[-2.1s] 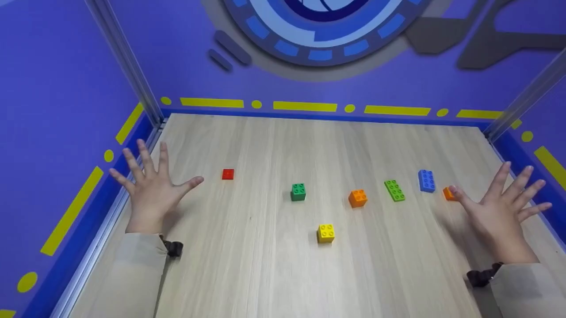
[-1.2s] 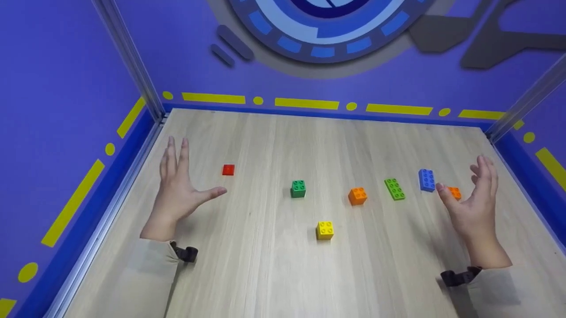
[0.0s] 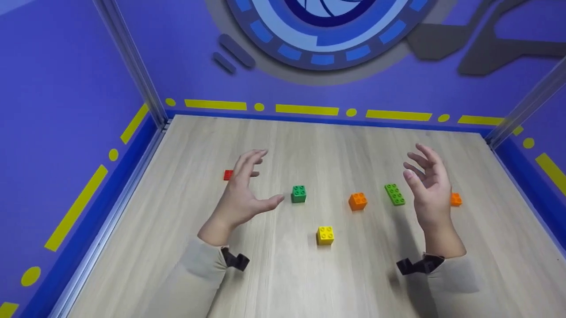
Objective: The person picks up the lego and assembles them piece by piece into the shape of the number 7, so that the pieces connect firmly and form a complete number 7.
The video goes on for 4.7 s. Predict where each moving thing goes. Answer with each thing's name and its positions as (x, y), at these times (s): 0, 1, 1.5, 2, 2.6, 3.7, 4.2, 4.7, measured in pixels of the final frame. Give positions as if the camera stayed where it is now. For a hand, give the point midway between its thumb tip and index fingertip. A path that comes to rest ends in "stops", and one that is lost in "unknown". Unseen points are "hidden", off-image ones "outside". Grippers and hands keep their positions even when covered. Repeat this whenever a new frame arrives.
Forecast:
tall orange square lego block: (357, 201) (357, 201) (357, 201) (357, 202) (356, 202) (343, 211) (333, 223) (329, 227)
left hand: (279, 177) (320, 207) (325, 222) (329, 236) stops
right hand: (414, 162) (382, 176) (373, 184) (359, 197) (357, 201) (349, 210) (338, 222) (334, 228)

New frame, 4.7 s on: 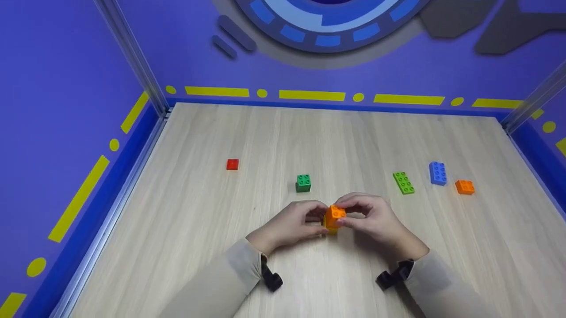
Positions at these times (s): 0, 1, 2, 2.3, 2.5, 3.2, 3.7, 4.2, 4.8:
dark green square lego block: (303, 183) (303, 183) (303, 183) (303, 183) (303, 183) (303, 183) (303, 182) (308, 181) (329, 176)
right hand: (340, 218) (335, 223) (336, 223) (336, 224) (335, 223) (332, 185) (312, 182) (316, 180) (336, 179)

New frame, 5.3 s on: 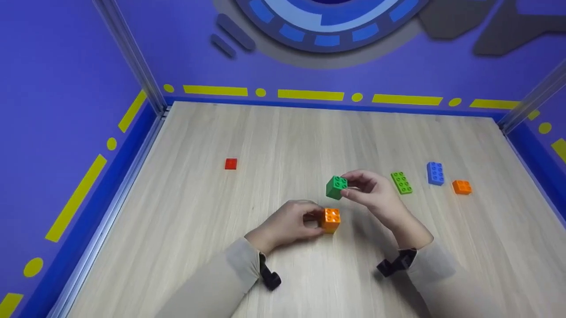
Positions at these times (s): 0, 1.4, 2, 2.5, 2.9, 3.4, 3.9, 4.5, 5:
dark green square lego block: (336, 186) (334, 209) stops
lime green long lego plate: (402, 182) (402, 182) (402, 182) (402, 182) (402, 182) (402, 182) (402, 182) (401, 181) (386, 175)
left hand: (329, 226) (328, 224) (329, 224) (332, 218) stops
right hand: (345, 189) (340, 211) (338, 211) (338, 212) (338, 212) (376, 183) (412, 186) (408, 189) (393, 186)

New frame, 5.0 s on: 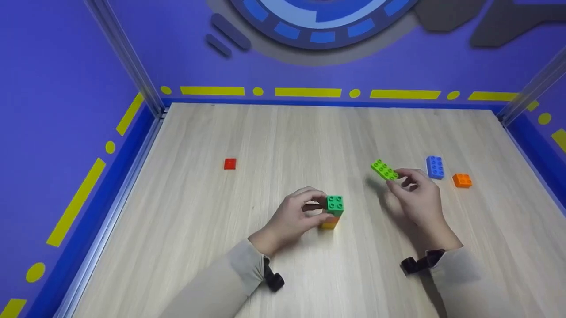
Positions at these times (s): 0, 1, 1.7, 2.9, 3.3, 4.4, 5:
lime green long lego plate: (385, 170) (339, 196) (328, 201) (330, 201) stops
left hand: (335, 212) (334, 212) (334, 213) (335, 205) (322, 200) (229, 163) (236, 166)
right hand: (393, 181) (353, 204) (342, 206) stops

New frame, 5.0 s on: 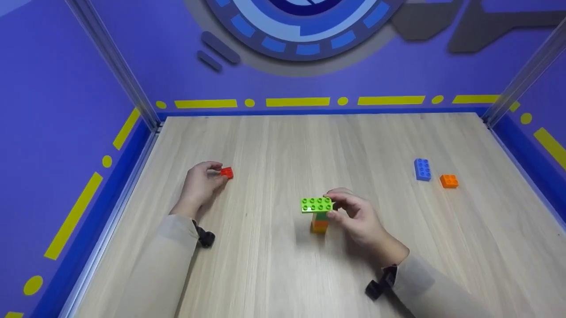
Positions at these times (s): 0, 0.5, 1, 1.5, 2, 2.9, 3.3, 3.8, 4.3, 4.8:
small red square lego plate: (226, 173) (236, 171) (263, 177) (278, 190) (290, 201) stops
left hand: (229, 175) (244, 177) (269, 184) (285, 195) (297, 207) (298, 207) (303, 210) (309, 212) stops
right hand: (329, 209) (329, 209) (329, 209) (329, 209) (329, 209) (329, 209) (329, 209) (329, 209) (335, 204) (401, 160)

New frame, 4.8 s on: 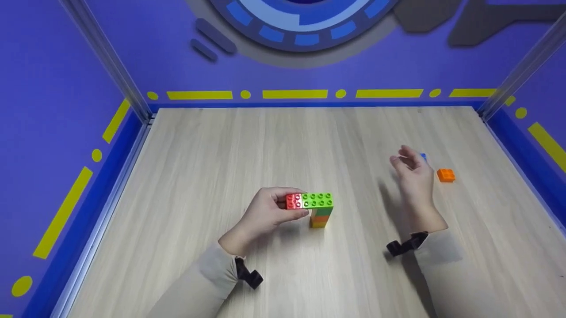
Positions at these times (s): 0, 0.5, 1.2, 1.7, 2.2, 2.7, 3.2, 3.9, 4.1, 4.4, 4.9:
blue long lego brick: (424, 158) (421, 162) (418, 161) (397, 149) (367, 147) (340, 166) (325, 179) (307, 194) (304, 195) (302, 195) (300, 197)
right hand: (399, 154) (423, 158) (422, 163) (404, 153) (375, 154) (349, 174) (337, 187) (324, 202) (322, 202) (320, 200) (317, 202)

